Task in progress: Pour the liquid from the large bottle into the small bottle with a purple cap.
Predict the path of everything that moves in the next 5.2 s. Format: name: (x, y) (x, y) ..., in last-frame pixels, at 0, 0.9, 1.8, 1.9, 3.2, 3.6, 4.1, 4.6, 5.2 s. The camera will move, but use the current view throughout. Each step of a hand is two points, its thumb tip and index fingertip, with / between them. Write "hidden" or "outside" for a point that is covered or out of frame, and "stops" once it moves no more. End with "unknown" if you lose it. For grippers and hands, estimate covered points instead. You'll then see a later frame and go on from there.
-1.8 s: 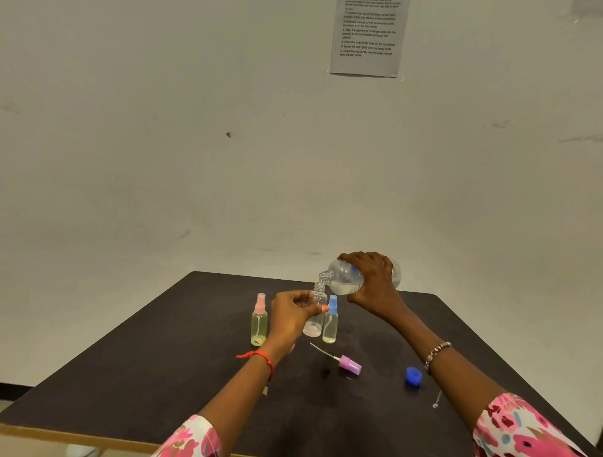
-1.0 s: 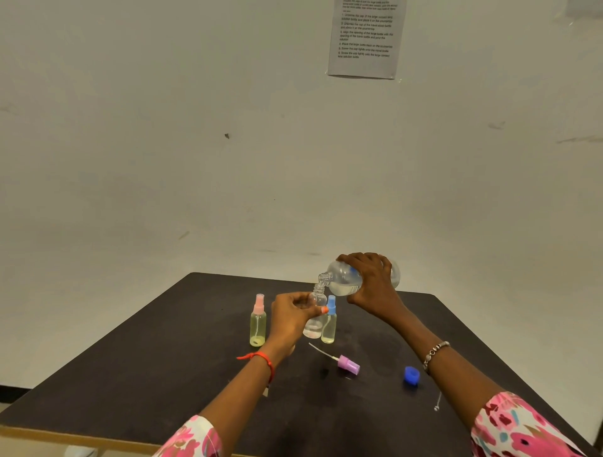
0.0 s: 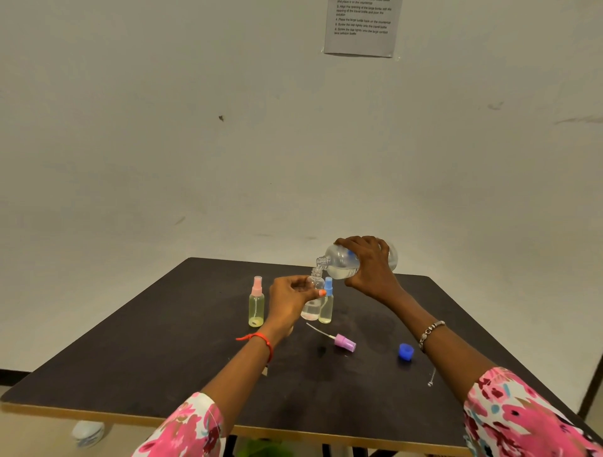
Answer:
large clear bottle with blue label: (359, 260) (359, 259) (360, 259) (360, 258) (359, 258) (360, 258) (362, 261) (364, 270) (374, 297)
small clear bottle: (313, 297) (313, 297) (314, 297) (314, 297) (312, 298) (313, 298) (316, 300) (323, 302) (321, 309)
left hand: (322, 291)/(311, 278) (324, 293)/(312, 278) (324, 293)/(313, 278) (325, 293)/(313, 277) (322, 293)/(313, 279) (323, 293)/(314, 279) (326, 294)/(316, 280) (332, 297)/(322, 283) (330, 306)/(320, 291)
right hand: (337, 274)/(338, 245) (339, 275)/(338, 245) (340, 275)/(339, 244) (340, 274)/(339, 244) (338, 275)/(337, 244) (337, 276)/(336, 242) (343, 278)/(340, 247) (346, 288)/(345, 254) (360, 294)/(378, 280)

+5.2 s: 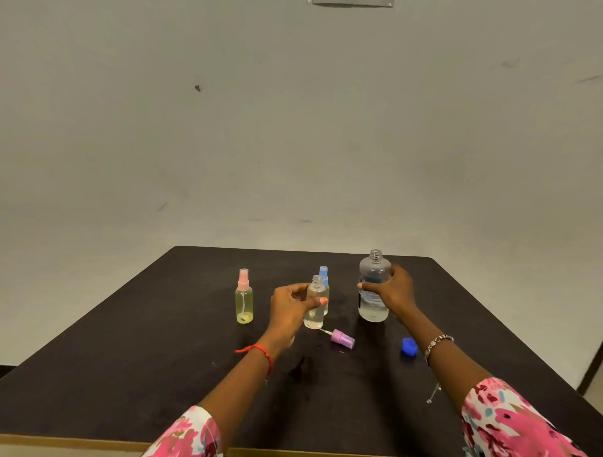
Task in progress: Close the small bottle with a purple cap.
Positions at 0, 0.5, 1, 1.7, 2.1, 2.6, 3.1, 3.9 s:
small clear bottle: (315, 304) (305, 296) stops
purple spray cap with tube: (342, 338) (342, 338) (345, 254) (339, 231) (312, 263) (312, 267) (314, 263) (309, 259)
left hand: (324, 301)/(314, 284) (315, 293)/(303, 278) (313, 293)/(302, 277) (313, 290)/(299, 272) (318, 290)/(305, 275) (319, 292)/(308, 275) (320, 291)/(308, 275) (316, 286)/(305, 270)
right hand: (359, 284)/(378, 268) (332, 308)/(340, 297) (340, 257)/(338, 247) (337, 239)/(325, 234) (317, 261)/(302, 258) (306, 263)/(306, 261) (306, 267)/(306, 251) (310, 270)/(303, 244)

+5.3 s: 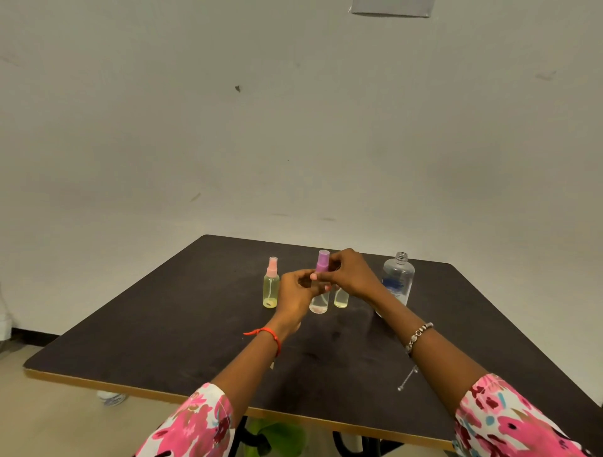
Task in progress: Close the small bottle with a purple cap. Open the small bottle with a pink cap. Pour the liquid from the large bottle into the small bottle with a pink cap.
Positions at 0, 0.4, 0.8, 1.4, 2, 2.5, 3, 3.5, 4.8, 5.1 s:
small clear bottle: (320, 293) (314, 277) (308, 273) stops
purple spray cap with tube: (323, 261) (320, 255) (312, 254) stops
small yellowish bottle: (270, 291) (270, 291) (270, 291) (270, 291) (291, 279) (327, 293) (332, 300) (328, 301) (320, 302) (323, 292)
pink spray cap with tube: (272, 266) (272, 266) (272, 266) (272, 266) (296, 252) (333, 259) (350, 278) (345, 276) (373, 338) (373, 338)
left hand: (329, 287)/(323, 272) (327, 321)/(312, 301) (321, 345)/(310, 311) (319, 345)/(309, 312) (306, 279)/(292, 271) (337, 290)/(336, 281) (340, 302)/(333, 283) (336, 304)/(330, 288) (328, 301)/(320, 290) (331, 293)/(320, 277)
right hand: (311, 276)/(322, 275) (308, 265)/(317, 265) (304, 260)/(313, 259) (265, 255)/(275, 254) (289, 262)/(296, 262) (329, 271)/(331, 267) (335, 275)/(345, 275) (337, 280)/(342, 281) (381, 304)/(393, 294) (379, 283)/(408, 272)

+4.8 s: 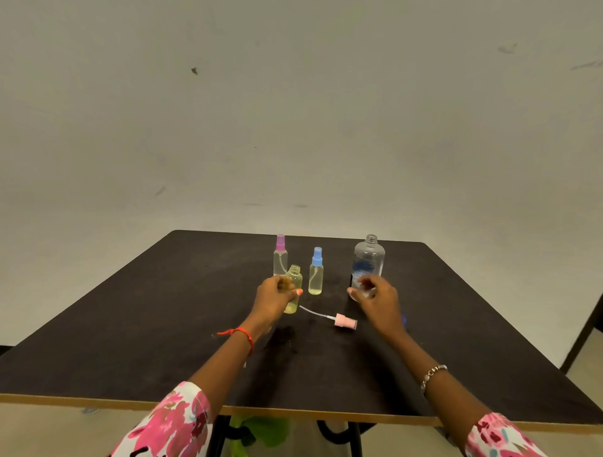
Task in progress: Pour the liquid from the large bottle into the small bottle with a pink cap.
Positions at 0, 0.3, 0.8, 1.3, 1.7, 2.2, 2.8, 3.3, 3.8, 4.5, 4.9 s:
large clear bottle with blue label: (367, 268) (367, 270) (353, 233) (344, 219) stops
small yellowish bottle: (292, 291) (295, 281) (293, 274) (293, 254) (291, 253) (289, 254) (289, 255) (290, 256) (291, 256) stops
left hand: (299, 290)/(291, 279) (302, 282)/(291, 266) (301, 273)/(286, 254) (302, 254)/(286, 235) (300, 253)/(285, 234) (295, 253)/(280, 234) (296, 255)/(281, 234) (297, 256)/(282, 236) (297, 257)/(283, 237) (301, 260)/(287, 239) (301, 261)/(286, 240)
right hand: (352, 289)/(364, 278) (350, 267)/(380, 254) (335, 247)/(354, 214) (327, 240)/(329, 202) (325, 237)/(321, 199) (326, 235)/(320, 198) (327, 236)/(319, 199) (329, 235)/(319, 199) stops

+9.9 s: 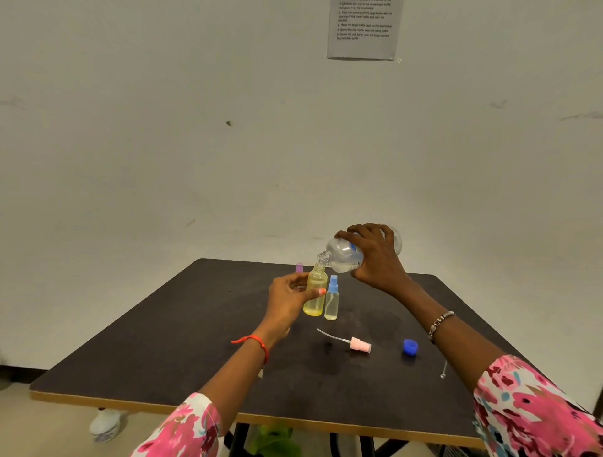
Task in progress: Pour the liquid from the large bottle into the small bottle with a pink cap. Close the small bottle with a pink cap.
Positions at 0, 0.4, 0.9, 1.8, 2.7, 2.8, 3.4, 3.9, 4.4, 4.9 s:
large clear bottle with blue label: (360, 250) (361, 251) (363, 254) (364, 258) (370, 264) (377, 274) (382, 299) stops
small yellowish bottle: (316, 291) (317, 292) (319, 294) (322, 296) (331, 299) (330, 300) (319, 301) (313, 297) (318, 295) (327, 294)
pink spray cap with tube: (360, 345) (360, 345) (360, 345) (360, 345) (360, 345) (360, 345) (360, 345) (356, 326) (360, 231) (335, 258)
left hand: (324, 290)/(314, 273) (324, 291)/(315, 274) (327, 293)/(317, 276) (328, 296)/(319, 279) (337, 300)/(327, 283) (336, 301)/(327, 284) (324, 302)/(315, 286) (319, 299)/(309, 281) (324, 295)/(314, 279) (334, 293)/(323, 276)
right hand: (348, 268)/(338, 236) (350, 269)/(340, 238) (353, 273)/(343, 241) (354, 278)/(343, 246) (361, 281)/(368, 250) (364, 281)/(376, 256) (368, 278)/(396, 254) (352, 323)/(349, 313) (349, 228)/(355, 242) (323, 260)/(337, 267)

